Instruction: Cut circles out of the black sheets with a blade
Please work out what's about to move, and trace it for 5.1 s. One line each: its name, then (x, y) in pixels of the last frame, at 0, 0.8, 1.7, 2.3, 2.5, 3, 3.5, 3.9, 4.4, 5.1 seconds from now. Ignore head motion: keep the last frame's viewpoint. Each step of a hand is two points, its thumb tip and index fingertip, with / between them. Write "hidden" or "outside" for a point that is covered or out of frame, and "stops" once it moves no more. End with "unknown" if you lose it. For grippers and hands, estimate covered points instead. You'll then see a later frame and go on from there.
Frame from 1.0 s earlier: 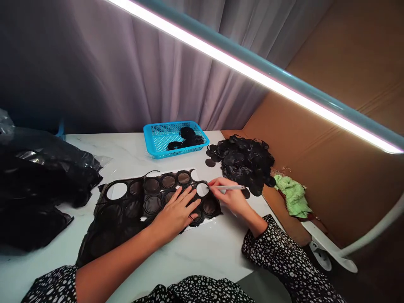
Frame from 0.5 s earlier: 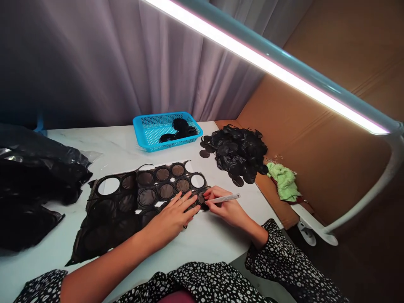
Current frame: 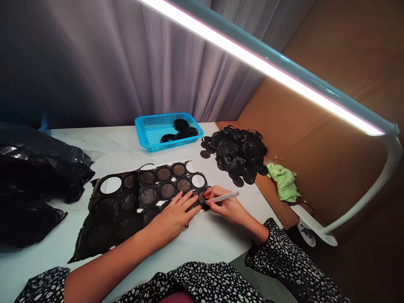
silver craft knife: (223, 198) (236, 184) (205, 213) (200, 187) (200, 184) (199, 199) (195, 167) (193, 167) (213, 148) (177, 171)
left hand: (183, 214)/(201, 208) (186, 216)/(195, 208) (178, 228)/(187, 217) (179, 211)/(182, 198) (178, 211)/(183, 197) (176, 212)/(184, 199) (176, 193)/(179, 182) (175, 194)/(179, 183) (173, 195)/(179, 184) (157, 205)/(162, 190)
right hand: (208, 202)/(214, 206) (225, 177)/(223, 180) (188, 217)/(191, 223) (185, 193)/(189, 196) (185, 192)/(192, 196) (192, 186)/(191, 189) (180, 176)/(182, 178) (180, 176)/(185, 177) (201, 150)/(200, 153) (163, 182)/(168, 183)

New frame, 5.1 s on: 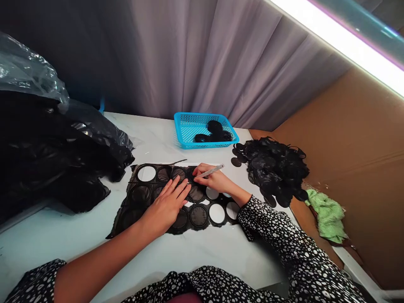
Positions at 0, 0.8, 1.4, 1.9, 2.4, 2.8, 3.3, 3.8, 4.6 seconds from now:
silver craft knife: (211, 171) (215, 191) (214, 190) (216, 188) (224, 223) (221, 219) (240, 200) (202, 218) (191, 256)
left hand: (186, 200)/(192, 186) (187, 216)/(194, 202) (186, 217)/(193, 204) (181, 213)/(193, 202) (187, 242)/(197, 225) (184, 241)/(198, 228) (186, 242)/(198, 228) (165, 256)/(175, 234) (163, 252)/(175, 234)
right hand: (195, 178)/(200, 182) (203, 190)/(200, 192) (196, 200)/(203, 203) (212, 181)/(207, 183) (203, 222)/(201, 224) (201, 225)/(209, 229) (227, 192)/(222, 192) (181, 228)/(185, 231) (181, 227)/(178, 231)

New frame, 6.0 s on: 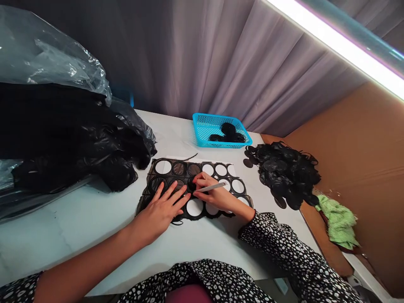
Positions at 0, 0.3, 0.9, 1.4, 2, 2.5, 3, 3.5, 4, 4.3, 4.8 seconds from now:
silver craft knife: (210, 188) (202, 195) (206, 173) (206, 166) (201, 182) (190, 167) (190, 163) (189, 167) (203, 160) (193, 187) (193, 183)
left hand: (181, 208)/(191, 195) (181, 208)/(191, 196) (184, 186)/(190, 176) (181, 188)/(189, 177) (182, 188)/(190, 177) (172, 189)/(175, 177) (171, 192)/(174, 180) (171, 192)/(174, 179) (169, 194)/(173, 180) (168, 218)/(174, 201) (167, 218)/(175, 201)
right hand: (195, 192)/(202, 195) (192, 195)/(195, 199) (194, 172)/(195, 175) (192, 174)/(199, 175) (194, 173)/(193, 177) (181, 165)/(183, 170) (175, 174)/(183, 175) (175, 176)/(178, 178) (196, 155)/(196, 159) (176, 195)/(180, 197) (175, 194)/(182, 197)

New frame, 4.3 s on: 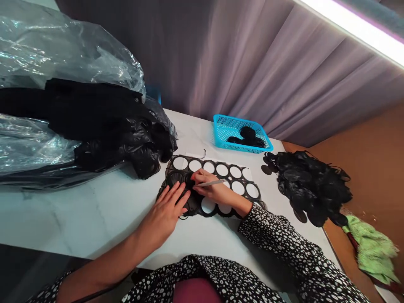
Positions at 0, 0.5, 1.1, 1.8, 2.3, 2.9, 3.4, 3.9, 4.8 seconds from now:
silver craft knife: (210, 183) (211, 179) (209, 183) (197, 172) (190, 176) (187, 179) (199, 166) (365, 199) (282, 193)
left hand: (185, 208)/(190, 194) (183, 208)/(191, 194) (183, 208)/(192, 194) (176, 209)/(179, 191) (171, 211)/(178, 195) (171, 211)/(177, 198) (169, 209)/(177, 196) (170, 189)/(176, 184) (244, 201)/(251, 190)
right hand: (194, 188)/(197, 190) (193, 187)/(199, 190) (192, 190)/(196, 193) (191, 169)/(191, 173) (175, 187)/(181, 187) (173, 189)/(178, 189) (187, 164)/(189, 169) (334, 183)/(339, 196) (262, 189)/(263, 191)

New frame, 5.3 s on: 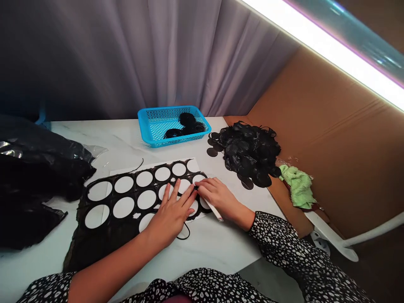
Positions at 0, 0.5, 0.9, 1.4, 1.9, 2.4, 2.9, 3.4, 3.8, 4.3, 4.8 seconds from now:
silver craft knife: (213, 209) (244, 196) (230, 212) (257, 178) (213, 215) (207, 239) (210, 213) (232, 186) (223, 178) (221, 189) (245, 178)
left hand: (191, 207)/(197, 191) (197, 223)/(203, 209) (195, 223)/(205, 211) (192, 221)/(204, 213) (176, 238)/(189, 222) (176, 239)/(188, 222) (176, 238)/(188, 222) (174, 237)/(187, 223) (184, 222)/(191, 210) (194, 231)/(203, 216) (184, 220)/(189, 208)
right hand: (201, 192)/(197, 192) (220, 195)/(224, 201) (210, 210)/(211, 214) (245, 172)/(242, 173) (192, 218)/(192, 221) (189, 226)/(187, 228) (191, 216)/(195, 221) (218, 181)/(216, 184) (199, 183)/(208, 189) (221, 184)/(225, 188) (233, 170)/(233, 175)

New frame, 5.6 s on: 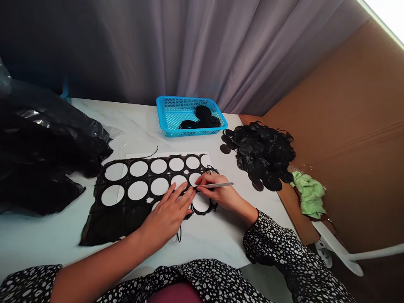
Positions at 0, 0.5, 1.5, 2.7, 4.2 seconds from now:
silver craft knife: (215, 185) (243, 151) (211, 167) (193, 164) (200, 189)
left hand: (189, 208)/(198, 193) (190, 208)/(198, 194) (193, 192)/(195, 180) (173, 195)/(177, 179) (170, 215)/(179, 199)
right hand: (199, 187)/(204, 191) (231, 148)/(230, 152) (196, 171)/(199, 174) (181, 168)/(189, 170) (180, 195)/(191, 198)

